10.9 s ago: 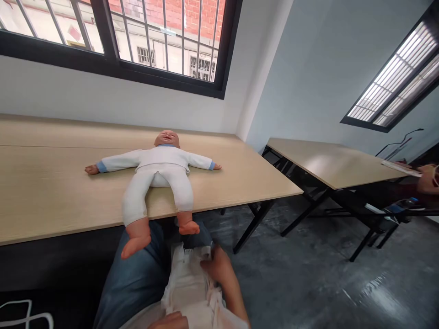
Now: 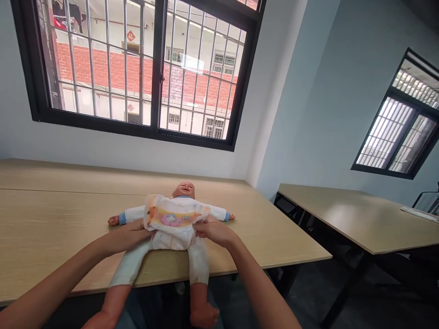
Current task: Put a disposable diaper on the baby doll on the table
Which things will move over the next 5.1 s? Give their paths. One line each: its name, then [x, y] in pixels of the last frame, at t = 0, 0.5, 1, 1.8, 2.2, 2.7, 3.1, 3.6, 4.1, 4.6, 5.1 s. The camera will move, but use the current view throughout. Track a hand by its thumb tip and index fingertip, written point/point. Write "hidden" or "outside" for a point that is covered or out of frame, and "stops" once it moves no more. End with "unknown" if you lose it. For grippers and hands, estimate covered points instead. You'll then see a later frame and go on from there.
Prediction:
white disposable diaper: [174, 225] [174, 227] [174, 228] [168, 231] [169, 230] [168, 229] [166, 226] [165, 228] [164, 228] [168, 232] [168, 233]

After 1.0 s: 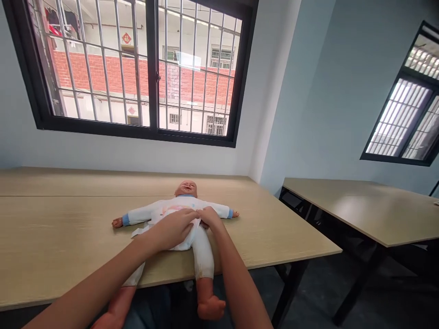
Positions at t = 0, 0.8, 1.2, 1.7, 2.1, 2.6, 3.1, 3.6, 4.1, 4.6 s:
left hand: [191, 222]/[197, 225] [203, 225]/[205, 216] [204, 222]/[206, 217] [205, 227]/[207, 224] [205, 225]/[203, 225] [205, 233]/[203, 225] [205, 233]/[201, 226] [196, 216]/[204, 214] [195, 216]/[203, 213] unknown

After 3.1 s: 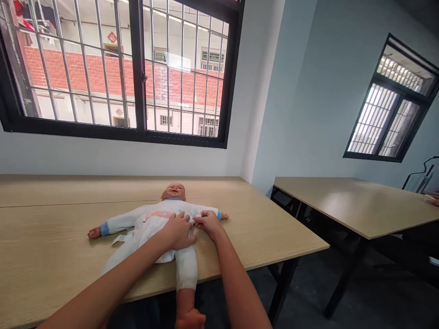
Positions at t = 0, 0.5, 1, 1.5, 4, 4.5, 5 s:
white disposable diaper: [153, 235] [158, 239] [158, 240] [157, 241] [157, 241] [159, 239] [161, 246]
left hand: [195, 238]/[192, 230] [185, 220]/[194, 217] [185, 220]/[194, 217] unknown
right hand: [192, 219]/[200, 218] [194, 216]/[201, 218] [192, 215]/[200, 218] [198, 218]/[204, 218] [191, 214]/[192, 214] [178, 206]/[179, 208] [137, 233]/[140, 237]

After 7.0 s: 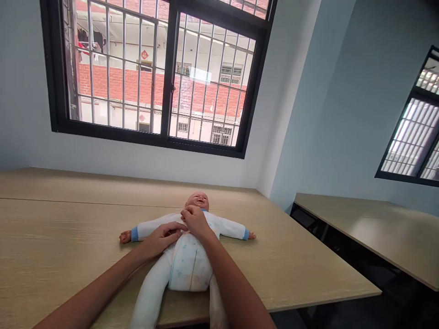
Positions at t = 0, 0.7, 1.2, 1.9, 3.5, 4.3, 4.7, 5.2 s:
left hand: [183, 234]/[188, 232] [182, 231]/[174, 239] [178, 262]/[176, 252] unknown
right hand: [184, 211]/[182, 216] [212, 230]/[209, 229] [212, 264]/[215, 252] [210, 257]/[210, 248] [205, 250]/[206, 243] [204, 275]/[205, 254] [204, 282]/[210, 272] [208, 282]/[210, 270]

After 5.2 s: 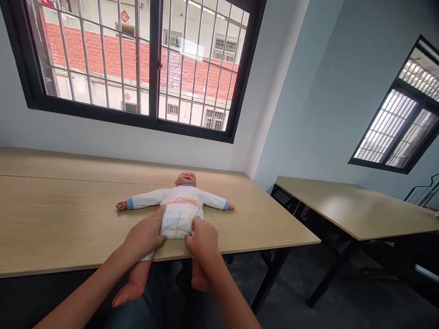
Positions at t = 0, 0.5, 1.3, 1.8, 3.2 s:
white disposable diaper: [180, 218] [178, 218] [179, 220] [181, 218] [170, 223]
left hand: [162, 235]/[167, 204] [164, 208]/[163, 211] [175, 200]/[173, 207] [175, 200]/[173, 207] [161, 252]/[166, 232]
right hand: [192, 235]/[194, 228] [201, 215]/[202, 216] [197, 203]/[196, 206] [217, 209]/[214, 209] [187, 217]/[185, 215]

